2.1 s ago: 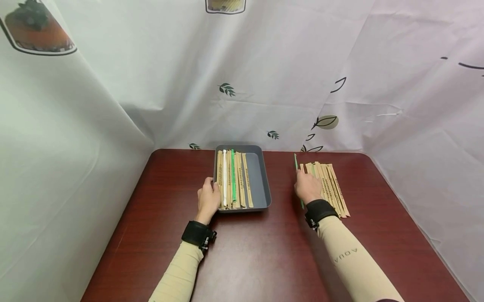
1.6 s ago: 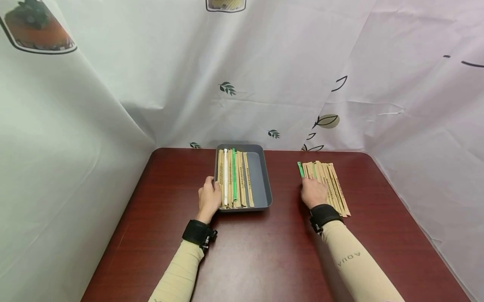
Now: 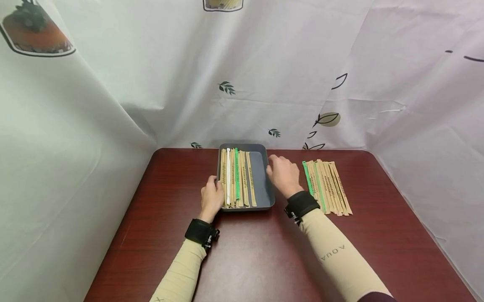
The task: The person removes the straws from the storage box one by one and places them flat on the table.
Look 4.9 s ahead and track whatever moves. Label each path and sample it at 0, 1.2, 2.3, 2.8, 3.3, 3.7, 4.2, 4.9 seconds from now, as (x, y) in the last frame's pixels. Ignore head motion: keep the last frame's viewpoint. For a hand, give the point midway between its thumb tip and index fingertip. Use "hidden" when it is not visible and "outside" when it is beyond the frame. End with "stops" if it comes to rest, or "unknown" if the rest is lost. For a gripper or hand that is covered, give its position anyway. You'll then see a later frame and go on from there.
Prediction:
brown paper-wrapped straw: (251, 179) (253, 179) (275, 165) (301, 177) (308, 187) stops
right hand: (271, 163) (254, 184) (275, 167) (304, 179) (309, 188) (311, 190) (310, 189) (278, 160)

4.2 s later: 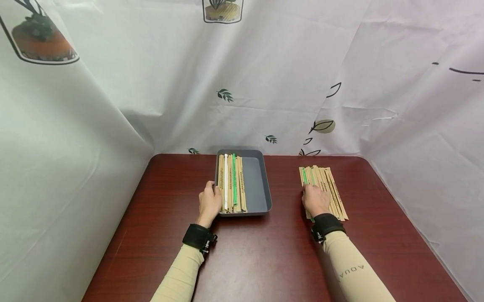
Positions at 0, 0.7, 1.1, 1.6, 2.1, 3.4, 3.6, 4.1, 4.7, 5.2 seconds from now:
brown paper-wrapped straw: (243, 184) (243, 184) (243, 184) (243, 179) (244, 179) (293, 179) (298, 183) (303, 191) stops
right hand: (307, 194) (276, 165) (248, 169) (242, 181) (243, 183) (295, 179) (299, 179) (304, 188) (305, 188) (286, 164)

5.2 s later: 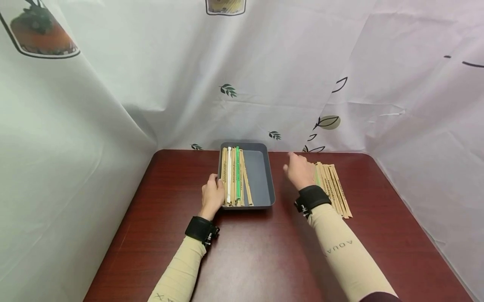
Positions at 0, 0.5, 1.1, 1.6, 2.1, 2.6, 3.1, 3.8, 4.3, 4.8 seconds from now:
brown paper-wrapped straw: (247, 177) (247, 177) (244, 178) (245, 178) (254, 166) (294, 172) (305, 186) (308, 188) stops
right hand: (289, 161) (251, 165) (239, 176) (239, 176) (252, 161) (296, 163) (308, 182) (311, 186) (299, 172) (267, 158)

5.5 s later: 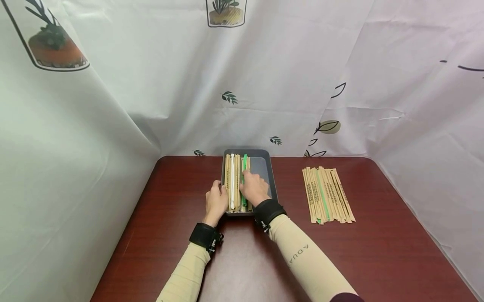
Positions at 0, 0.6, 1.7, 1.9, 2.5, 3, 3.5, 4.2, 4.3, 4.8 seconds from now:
green wrapped straw: (245, 180) (247, 181) (293, 176) (301, 184) (306, 193) stops
right hand: (241, 179) (243, 183) (292, 179) (301, 184) (307, 194) (307, 193) (284, 170) (248, 184) (248, 183) (250, 188)

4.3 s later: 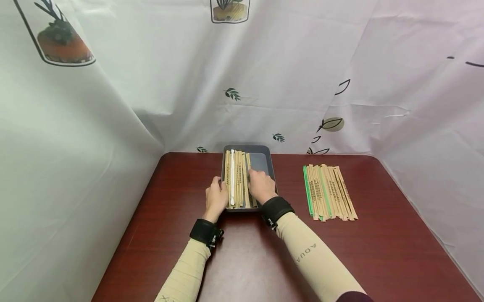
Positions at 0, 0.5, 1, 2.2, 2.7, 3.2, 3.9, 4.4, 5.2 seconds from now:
brown paper-wrapped straw: (251, 180) (251, 181) (254, 178) (307, 188) stops
right hand: (250, 180) (252, 185) (255, 179) (308, 190) (310, 192) (310, 192) (282, 165) (249, 171) (245, 184)

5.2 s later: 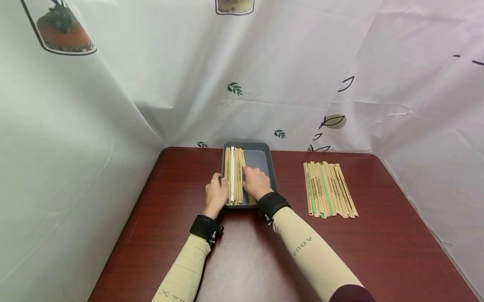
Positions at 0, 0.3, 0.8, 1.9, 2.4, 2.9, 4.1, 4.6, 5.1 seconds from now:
brown paper-wrapped straw: (247, 176) (247, 176) (250, 176) (302, 182) (307, 189) stops
right hand: (246, 181) (248, 181) (251, 177) (303, 184) (308, 190) (309, 189) (251, 170) (248, 177) (248, 181)

